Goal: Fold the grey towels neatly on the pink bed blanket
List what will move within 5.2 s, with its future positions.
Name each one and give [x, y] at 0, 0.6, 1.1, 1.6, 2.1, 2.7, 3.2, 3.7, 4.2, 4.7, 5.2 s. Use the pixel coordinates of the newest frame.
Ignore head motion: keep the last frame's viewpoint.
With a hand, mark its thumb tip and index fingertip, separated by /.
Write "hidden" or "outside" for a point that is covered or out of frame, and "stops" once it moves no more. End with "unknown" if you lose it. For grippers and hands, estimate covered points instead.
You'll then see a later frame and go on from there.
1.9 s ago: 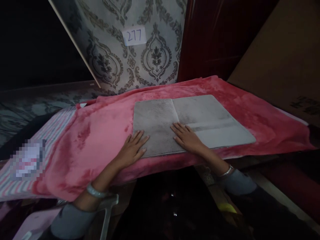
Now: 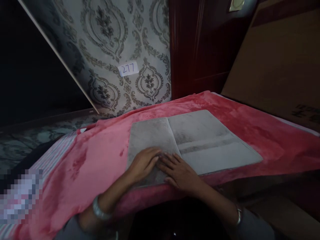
grey towel: [185, 143] [185, 143] [185, 143] [185, 143] [177, 147] [160, 149] [160, 150] [160, 149] [158, 149] [162, 150] [161, 149]
left hand: [158, 158]/[163, 153] [170, 128]/[167, 120] [169, 122]/[165, 116] [171, 142]/[169, 131] [164, 133]/[165, 129] [151, 128]/[154, 126] [153, 130]/[154, 119] [150, 128]/[146, 121] unknown
right hand: [164, 179]/[155, 166] [165, 180]/[155, 166] [174, 186]/[162, 174] [231, 142]/[230, 132] [233, 136]/[227, 136] [166, 167]/[154, 154] [172, 177]/[160, 167] [155, 176]/[147, 170] [156, 176]/[147, 171] [153, 178]/[148, 171] [150, 182]/[145, 175]

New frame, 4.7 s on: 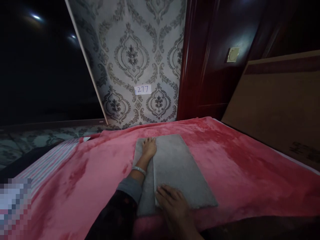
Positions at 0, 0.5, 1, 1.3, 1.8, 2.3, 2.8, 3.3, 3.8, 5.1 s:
left hand: [155, 144]/[157, 139] [153, 143]/[155, 138] [167, 151]/[167, 143] [168, 148]/[164, 140] [170, 142]/[166, 136] [169, 145]/[164, 138] [168, 154]/[165, 145] [167, 182]/[166, 165] [169, 212]/[174, 190] [175, 209]/[174, 201]
right hand: [159, 203]/[153, 194] [157, 207]/[152, 198] [162, 194]/[156, 176] [162, 195]/[156, 176] [177, 150]/[172, 141] [171, 145]/[172, 138] [178, 173]/[173, 158] [198, 218]/[186, 197] [156, 156]/[154, 145] [152, 141]/[152, 141]

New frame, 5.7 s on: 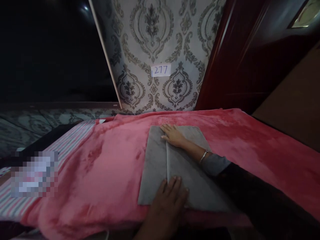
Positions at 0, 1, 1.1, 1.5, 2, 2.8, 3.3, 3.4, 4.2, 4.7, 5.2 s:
left hand: [182, 206]/[188, 190] [153, 201]/[161, 191] [166, 196]/[171, 181] [184, 199]/[184, 179] [193, 168]/[196, 158] [180, 134]/[176, 127] [202, 139]/[200, 130] [201, 139]/[199, 130] [184, 137]/[182, 129] [181, 139]/[177, 131] [181, 176]/[184, 161]
right hand: [162, 136]/[160, 128] [179, 212]/[169, 189] [193, 202]/[181, 181] [203, 200]/[197, 181] [191, 195]/[186, 177] [184, 202]/[177, 179] [195, 192]/[189, 169] [195, 194]/[189, 170] [196, 188]/[191, 169] [201, 205]/[195, 184] [184, 196]/[183, 176]

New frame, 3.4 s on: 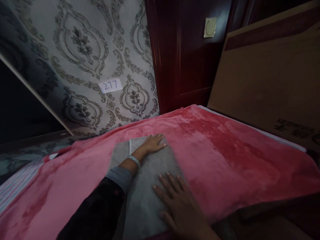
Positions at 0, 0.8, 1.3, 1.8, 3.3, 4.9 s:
grey towel: [147, 180] [147, 180] [147, 180] [147, 180] [141, 185] [132, 186]
left hand: [166, 146]/[165, 137] [149, 149]/[148, 140] [145, 154]/[142, 145] [145, 199]/[148, 179] [145, 216]/[149, 203] [97, 178]/[94, 185]
right hand: [162, 215]/[152, 189] [161, 209]/[154, 187] [167, 228]/[159, 204] [149, 226]/[146, 199] [171, 211]/[156, 203] unknown

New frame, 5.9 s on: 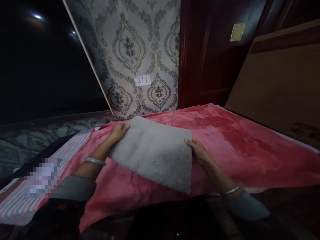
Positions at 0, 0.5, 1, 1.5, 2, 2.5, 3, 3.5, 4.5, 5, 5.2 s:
left hand: [128, 126]/[126, 129] [129, 142]/[127, 144] [161, 150]/[160, 140] [136, 139]/[133, 134] [161, 135]/[160, 130] [140, 131]/[137, 127] [140, 149]/[139, 141] [151, 164]/[152, 151] [124, 146]/[122, 145] [131, 142]/[126, 145] [129, 129]/[126, 132]
right hand: [183, 141]/[183, 142] [184, 145]/[184, 142] [163, 156]/[164, 144] [164, 154]/[165, 143] [163, 146]/[166, 137] [164, 145]/[166, 136] [165, 145]/[167, 136] [159, 170]/[160, 153] [188, 148]/[190, 143] [178, 144]/[178, 141] [180, 144]/[181, 139]

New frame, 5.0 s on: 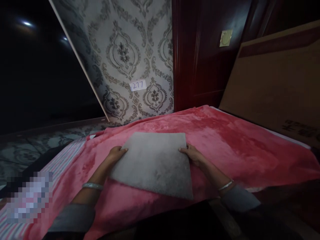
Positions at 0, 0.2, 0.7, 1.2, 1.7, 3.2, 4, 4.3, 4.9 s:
grey towel: [155, 161] [152, 159] [151, 152] stops
left hand: [129, 149]/[125, 153] [127, 136]/[123, 139] [147, 137]/[146, 129] [125, 169]/[121, 163] [126, 170]/[121, 162] [124, 174]/[121, 164] [126, 159]/[122, 152] [127, 150]/[129, 141] [130, 148]/[128, 142]
right hand: [178, 149]/[178, 145] [180, 149]/[181, 143] [178, 184]/[174, 179] [183, 171]/[182, 159] [183, 172]/[179, 160] [181, 175]/[182, 158] [172, 175]/[160, 167] [170, 174]/[160, 168] [170, 177]/[159, 169]

